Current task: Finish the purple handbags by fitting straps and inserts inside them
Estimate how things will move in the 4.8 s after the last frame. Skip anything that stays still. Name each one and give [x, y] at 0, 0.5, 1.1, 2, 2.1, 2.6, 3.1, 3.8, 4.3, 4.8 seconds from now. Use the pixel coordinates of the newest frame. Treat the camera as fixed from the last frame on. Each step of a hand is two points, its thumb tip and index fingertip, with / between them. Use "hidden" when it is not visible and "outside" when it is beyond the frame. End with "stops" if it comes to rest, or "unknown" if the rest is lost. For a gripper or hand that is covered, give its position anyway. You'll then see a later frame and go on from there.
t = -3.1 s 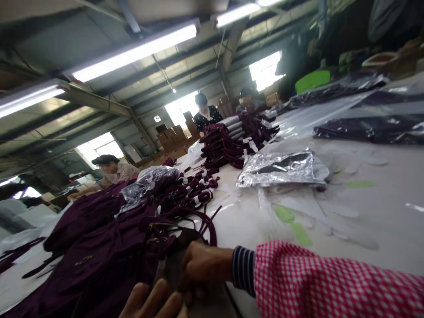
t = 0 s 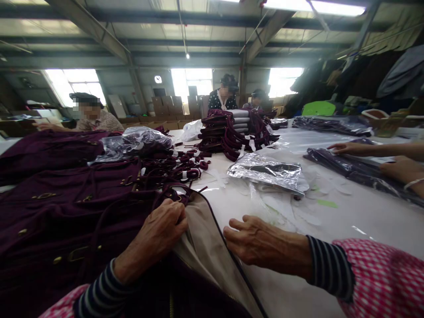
purple handbag with beige lining: [162, 265] [161, 269] [154, 273] [156, 274] [156, 274] [155, 273] [155, 271] [152, 236] [161, 226] [138, 229]
left hand: [182, 216]/[179, 224] [178, 217]/[178, 223] [177, 218]/[176, 224] [177, 219]/[175, 223] [177, 220]/[175, 223] [178, 219]/[178, 223] [179, 217]/[179, 227] [175, 221]/[182, 221] [204, 208]/[196, 212] [191, 215]/[196, 219]
right hand: [235, 245]/[238, 252] [239, 223]/[238, 227] [196, 222]/[199, 228] [202, 225]/[208, 232] [203, 224]/[208, 232] [204, 226]/[208, 234] [203, 227]/[203, 233] [203, 230]/[203, 231] [205, 214]/[204, 213] [192, 205]/[193, 203]

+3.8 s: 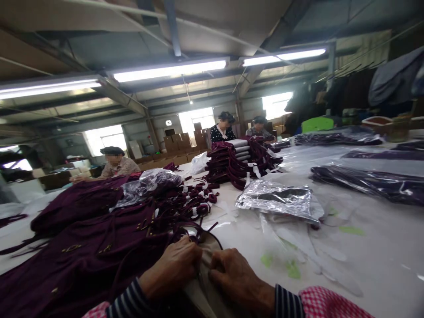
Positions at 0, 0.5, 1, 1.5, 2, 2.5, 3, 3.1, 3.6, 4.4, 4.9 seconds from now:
purple handbag with beige lining: [166, 287] [174, 274] [153, 279] [153, 271] [152, 276] [158, 310] [165, 309] [167, 309] [165, 317] [164, 317] [162, 306]
folded purple strap with white wrap: hidden hidden hidden [191, 213] [205, 206] [252, 282] [254, 282] [254, 279] [242, 292] [236, 296] [236, 289]
left hand: [187, 267]/[194, 267] [214, 250]/[207, 255] [201, 259]/[207, 264] [199, 263]/[203, 259] [199, 265]/[202, 262] [204, 259]/[204, 266] [205, 260]/[205, 267] [205, 261]/[205, 268] [205, 270]/[203, 275] [204, 271]/[199, 275] [197, 263]/[199, 247]
right hand: [216, 277]/[217, 279] [217, 256]/[215, 256] [202, 247]/[204, 245] [197, 205]/[197, 206] [213, 209]/[213, 208] [259, 289]/[269, 285] [227, 245]/[228, 248] [225, 238]/[231, 244] [208, 243]/[216, 253] [203, 254]/[208, 264] [205, 245]/[207, 236]

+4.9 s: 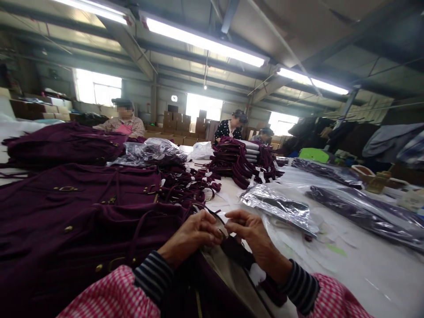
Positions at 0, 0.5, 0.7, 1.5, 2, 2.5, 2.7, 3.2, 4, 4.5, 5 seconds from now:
purple handbag with beige lining: [179, 269] [181, 270] [181, 271] [182, 274] [183, 274] [180, 259] [180, 255] [184, 251] [182, 281] [216, 296] [188, 265]
folded purple strap with white wrap: [256, 270] [244, 263] [240, 261] [234, 261] [234, 263] [239, 264] [235, 263] [240, 262] [248, 261] hidden hidden
left hand: [220, 240]/[217, 226] [222, 224]/[217, 225] [225, 229]/[220, 232] [223, 232]/[220, 236] [223, 233]/[220, 238] [223, 235]/[220, 242] [225, 235]/[219, 241] [228, 233]/[218, 241] outside/[232, 317] [231, 225]/[239, 244] [231, 274]/[231, 249]
right hand: [226, 226]/[225, 219] [221, 228]/[224, 232] [221, 229]/[224, 233] [221, 234]/[221, 236] [220, 237]/[221, 240] [223, 235]/[224, 238] [224, 237]/[224, 241] [224, 234]/[227, 239] [268, 281]/[252, 262] unknown

